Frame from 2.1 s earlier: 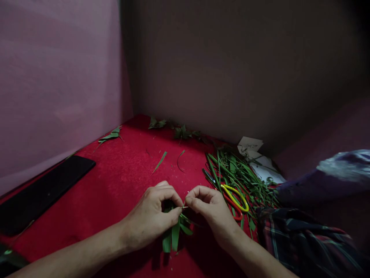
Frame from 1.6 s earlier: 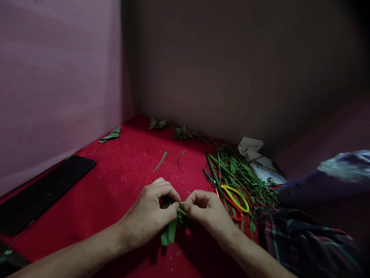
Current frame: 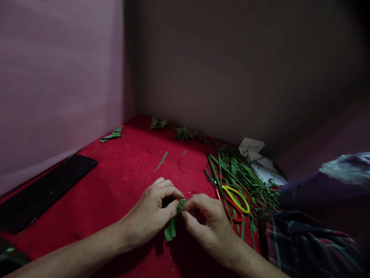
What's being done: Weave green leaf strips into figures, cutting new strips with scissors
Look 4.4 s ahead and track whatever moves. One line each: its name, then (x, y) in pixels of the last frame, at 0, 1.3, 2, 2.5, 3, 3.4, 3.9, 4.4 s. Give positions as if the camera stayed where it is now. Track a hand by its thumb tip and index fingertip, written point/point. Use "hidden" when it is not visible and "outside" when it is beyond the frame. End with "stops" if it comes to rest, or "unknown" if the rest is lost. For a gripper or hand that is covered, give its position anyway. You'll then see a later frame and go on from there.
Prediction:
woven green leaf figure: (174, 218) (176, 217) (177, 219) (176, 218) (176, 218) (176, 219) (177, 224) (177, 228)
left hand: (177, 201)/(186, 206) (178, 200)/(183, 206) (180, 202)/(183, 208) (181, 203)/(185, 207) (182, 202)/(185, 207) (178, 201)/(182, 208) (181, 205)/(184, 214) (182, 207)/(182, 220)
right hand: (186, 211)/(187, 221) (182, 200)/(188, 209) (182, 206)/(187, 212) (182, 207)/(186, 214) (182, 210)/(186, 216) (185, 203)/(192, 212) (187, 201)/(189, 207) (190, 200)/(187, 212)

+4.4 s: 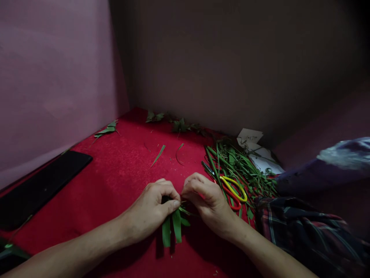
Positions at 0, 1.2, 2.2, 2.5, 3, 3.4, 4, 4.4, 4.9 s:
left hand: (180, 199)/(179, 211) (179, 195)/(180, 204) (180, 199)/(180, 206) (179, 198)/(181, 205) (178, 195)/(181, 205) (179, 198)/(182, 206) (181, 202)/(186, 197) (181, 198)/(185, 203) (181, 192)/(181, 198)
right hand: (187, 191)/(185, 203) (187, 192)/(187, 199) (188, 193)/(189, 198) (190, 189)/(185, 185) (187, 198)/(181, 197) (184, 195)/(188, 201) (183, 202)/(188, 205) (183, 199)/(188, 203) (187, 193)/(187, 199)

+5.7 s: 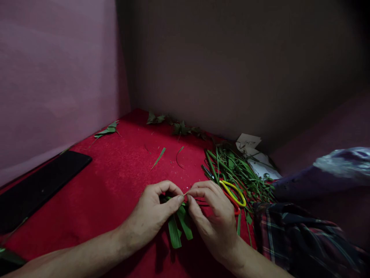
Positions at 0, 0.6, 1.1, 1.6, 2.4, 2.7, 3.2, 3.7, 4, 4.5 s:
woven green leaf figure: (179, 218) (178, 218) (178, 217) (176, 219) (166, 222) (164, 223) (168, 223) (172, 220) (173, 219) (176, 218)
left hand: (186, 197)/(184, 201) (186, 198)/(185, 203) (186, 196)/(185, 203) (185, 197)/(184, 204) (180, 201)/(178, 210) (176, 203)/(177, 212) (180, 202)/(176, 209) (183, 201)/(180, 206) (184, 200)/(179, 204) (183, 199)/(180, 202)
right hand: (193, 197)/(189, 198) (192, 198)/(189, 200) (193, 198)/(189, 199) (191, 198)/(187, 199) (188, 204)/(183, 209) (187, 204)/(183, 211) (185, 204)/(184, 211) (188, 201)/(183, 203) (190, 190)/(186, 198) (186, 201)/(186, 204)

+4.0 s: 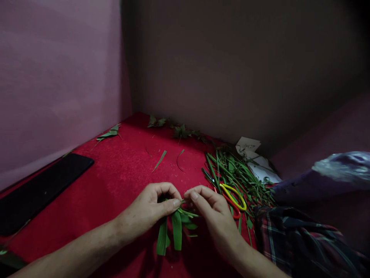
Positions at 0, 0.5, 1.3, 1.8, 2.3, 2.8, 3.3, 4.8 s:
left hand: (184, 203)/(180, 207) (184, 202)/(181, 205) (185, 199)/(179, 202) (185, 200)/(178, 201) (184, 201)/(178, 201) (184, 200)/(177, 201) (185, 201)/(179, 202) (183, 197)/(183, 198)
right hand: (191, 193)/(186, 202) (186, 204)/(186, 207) (183, 204)/(186, 207) (181, 204)/(182, 206) (183, 203)/(185, 210) (184, 203)/(183, 205) stops

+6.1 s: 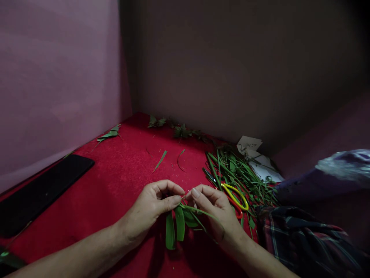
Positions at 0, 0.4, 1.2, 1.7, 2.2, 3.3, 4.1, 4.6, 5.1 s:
woven green leaf figure: (179, 218) (179, 219) (179, 219) (181, 222) (181, 221) (181, 227) (177, 226) (179, 227) (181, 237)
left hand: (185, 197)/(184, 195) (185, 199)/(184, 198) (186, 199)/(184, 200) (186, 206)/(185, 202) (188, 205)/(183, 204) (187, 212)/(183, 209) (187, 208)/(185, 210) (186, 210)/(185, 211) (189, 222)/(185, 221)
right hand: (192, 191)/(190, 203) (186, 201)/(188, 202) (187, 200)/(191, 206) (186, 201)/(191, 206) (186, 201)/(191, 205) (185, 202)/(190, 206) (189, 213)/(183, 213) (189, 206)/(193, 211) (188, 207)/(190, 210)

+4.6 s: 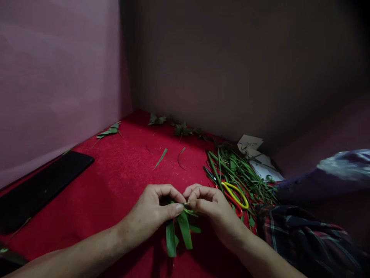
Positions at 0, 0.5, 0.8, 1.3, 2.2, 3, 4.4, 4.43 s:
woven green leaf figure: (180, 225) (182, 235) (178, 232) (179, 222) stops
left hand: (187, 208)/(186, 209) (190, 220)/(185, 219) (192, 218)/(185, 216) (185, 205)/(183, 206) (187, 201)/(184, 205) stops
right hand: (190, 204)/(194, 209) (189, 205)/(191, 209) (188, 215)/(184, 218) (194, 196)/(194, 201) (196, 193)/(194, 196) (193, 199)/(188, 200) (195, 197)/(193, 201) (195, 197)/(193, 202)

